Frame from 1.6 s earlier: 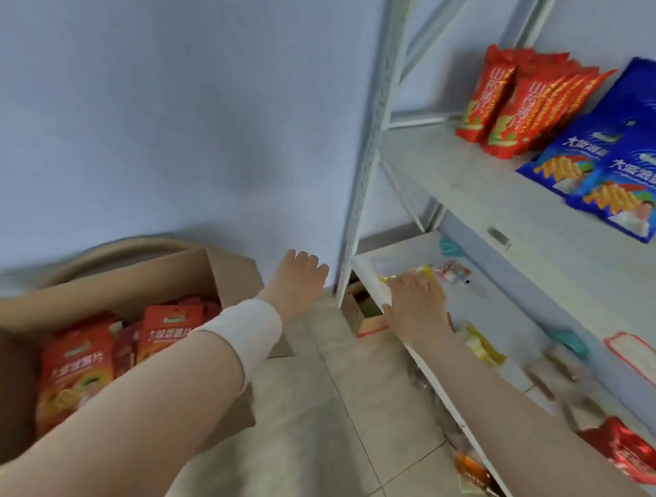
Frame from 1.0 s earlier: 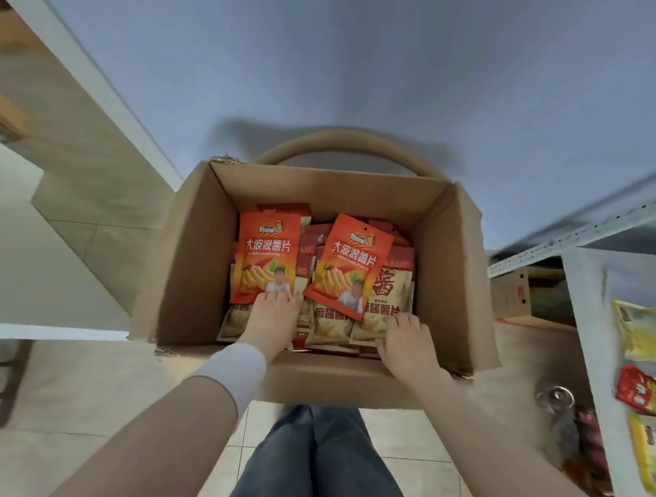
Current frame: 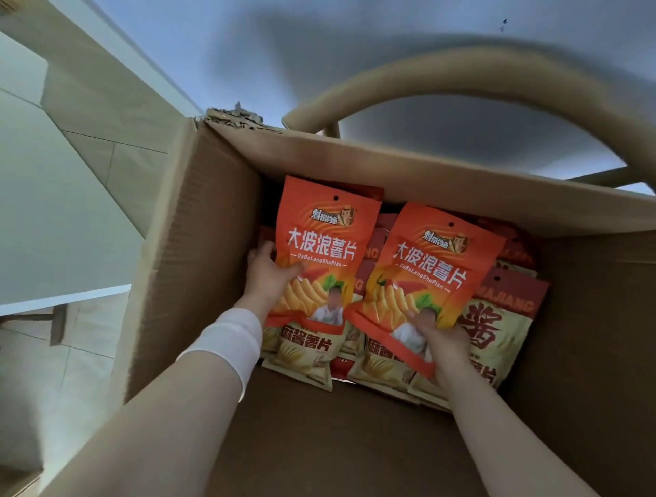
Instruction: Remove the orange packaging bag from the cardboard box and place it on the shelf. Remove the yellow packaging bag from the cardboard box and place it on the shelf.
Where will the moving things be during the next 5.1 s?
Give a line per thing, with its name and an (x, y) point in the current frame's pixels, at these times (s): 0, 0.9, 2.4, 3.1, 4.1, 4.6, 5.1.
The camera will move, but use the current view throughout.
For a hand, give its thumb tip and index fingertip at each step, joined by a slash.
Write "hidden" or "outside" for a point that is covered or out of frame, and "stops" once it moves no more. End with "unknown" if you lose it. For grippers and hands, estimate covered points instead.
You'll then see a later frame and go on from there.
right hand: (411, 310)/(420, 317) outside unknown

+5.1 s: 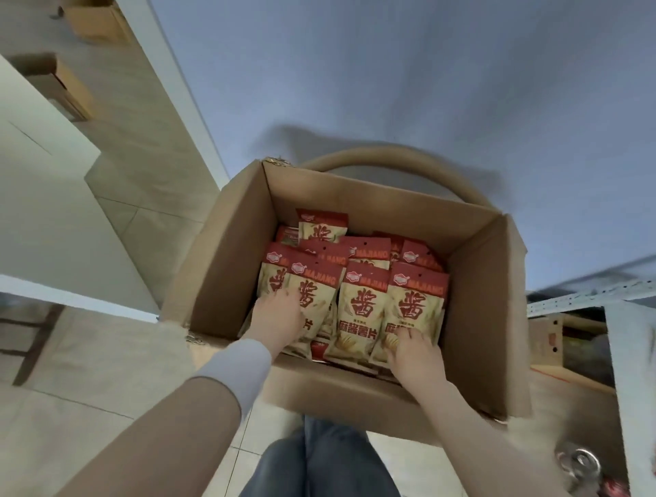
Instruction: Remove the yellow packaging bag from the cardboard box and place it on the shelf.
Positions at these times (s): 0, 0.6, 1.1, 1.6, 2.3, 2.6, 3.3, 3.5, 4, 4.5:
yellow Majiang chip bag: (310, 300) (308, 298) (294, 288) (299, 284) (291, 255) (332, 227) hidden hidden hidden hidden
yellow Majiang chip bag: (361, 313) (361, 303) (359, 304) (357, 305) (353, 279) (423, 289) hidden hidden hidden hidden
left hand: (302, 310)/(296, 295) (303, 299)/(282, 287) (293, 287)/(287, 286) (298, 284)/(294, 282) (289, 257)/(284, 254) (325, 239)/(322, 226) unknown
right hand: (387, 344)/(396, 326) (346, 329)/(378, 326) (346, 336)/(367, 334) (339, 337)/(369, 336) (346, 317)/(354, 312) (393, 333)/(406, 328) unknown

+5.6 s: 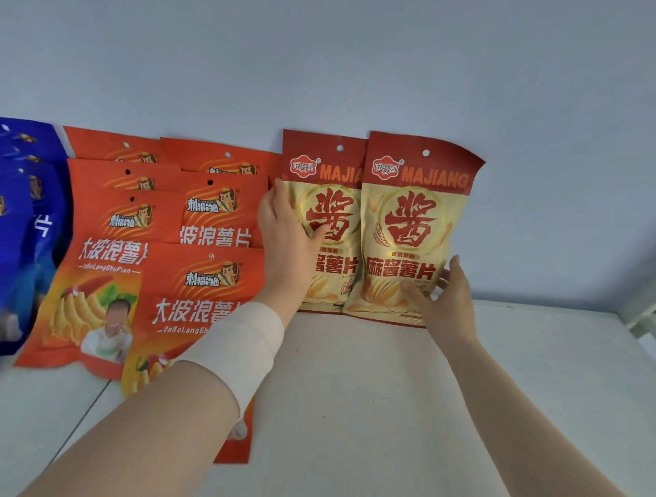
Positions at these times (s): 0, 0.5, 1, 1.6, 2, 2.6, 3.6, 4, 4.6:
yellow Majiang chip bag: (326, 220) (313, 245) stops
yellow Majiang chip bag: (410, 227) (425, 148) stops
left hand: (324, 222)/(277, 177) (243, 368)/(257, 336) unknown
right hand: (400, 279)/(449, 254) (341, 413)/(356, 353) unknown

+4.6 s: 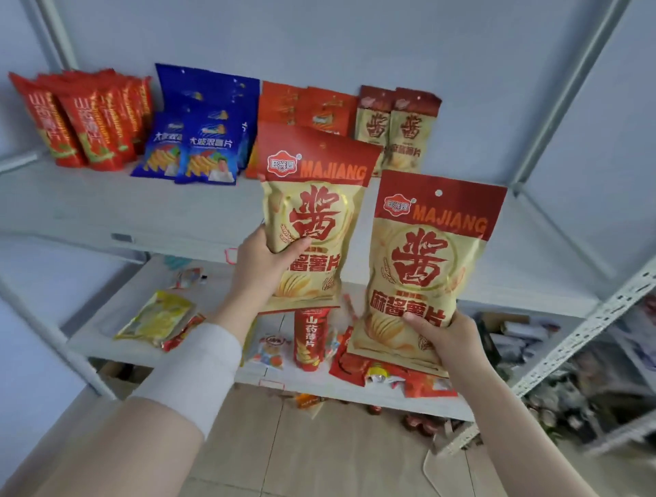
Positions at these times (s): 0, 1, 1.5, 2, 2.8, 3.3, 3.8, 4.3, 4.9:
yellow Majiang chip bag: (313, 215) (375, 130) (371, 132) (372, 101) stops
yellow Majiang chip bag: (422, 272) (413, 139) (410, 142) (417, 110) stops
left hand: (311, 236)/(297, 229) (376, 140)/(369, 135) (370, 142)/(349, 127) (361, 155)/(366, 144) outside outside outside outside outside
right hand: (400, 311)/(416, 310) (404, 164)/(409, 162) (401, 162)/(421, 156) (396, 174)/(400, 164) (72, 366)/(70, 342) outside outside outside outside

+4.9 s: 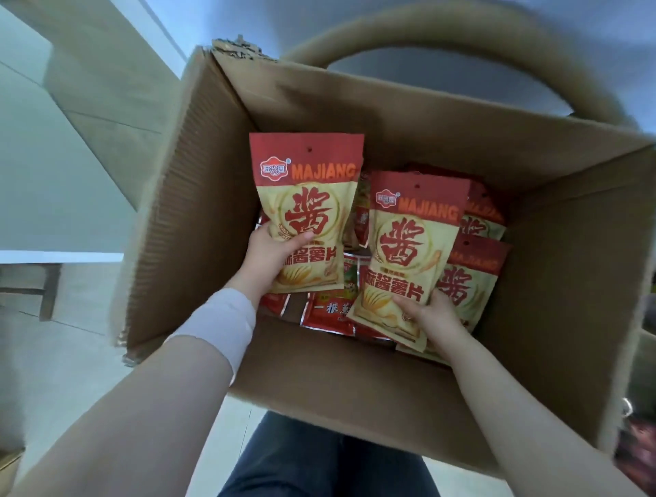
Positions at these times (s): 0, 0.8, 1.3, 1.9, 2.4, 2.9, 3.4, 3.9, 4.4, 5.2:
yellow Majiang chip bag: (328, 164) (328, 164) (328, 164) (328, 164) (328, 164) (328, 164) (328, 164) (328, 164) (328, 164) (324, 191)
yellow Majiang chip bag: (466, 287) (466, 287) (466, 287) (466, 287) (466, 287) (466, 287) (466, 287) (466, 287) (466, 287) (455, 294)
right hand: (392, 294)/(401, 285) outside unknown

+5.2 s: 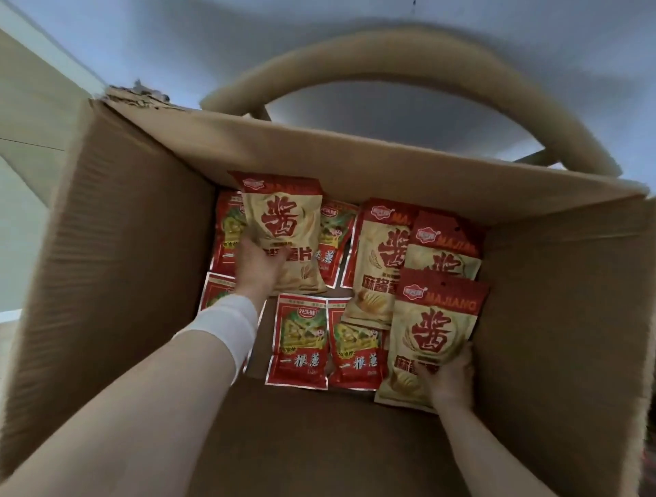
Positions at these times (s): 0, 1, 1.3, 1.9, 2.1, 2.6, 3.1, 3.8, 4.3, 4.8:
yellow Majiang chip bag: (282, 231) (294, 254) outside hidden hidden hidden hidden hidden hidden hidden
yellow Majiang chip bag: (430, 338) (435, 337) outside hidden hidden hidden hidden hidden hidden hidden
left hand: (293, 248)/(262, 229) (294, 264)/(287, 254) (389, 456)/(377, 398) unknown
right hand: (412, 363)/(469, 342) (414, 382)/(430, 359) outside unknown

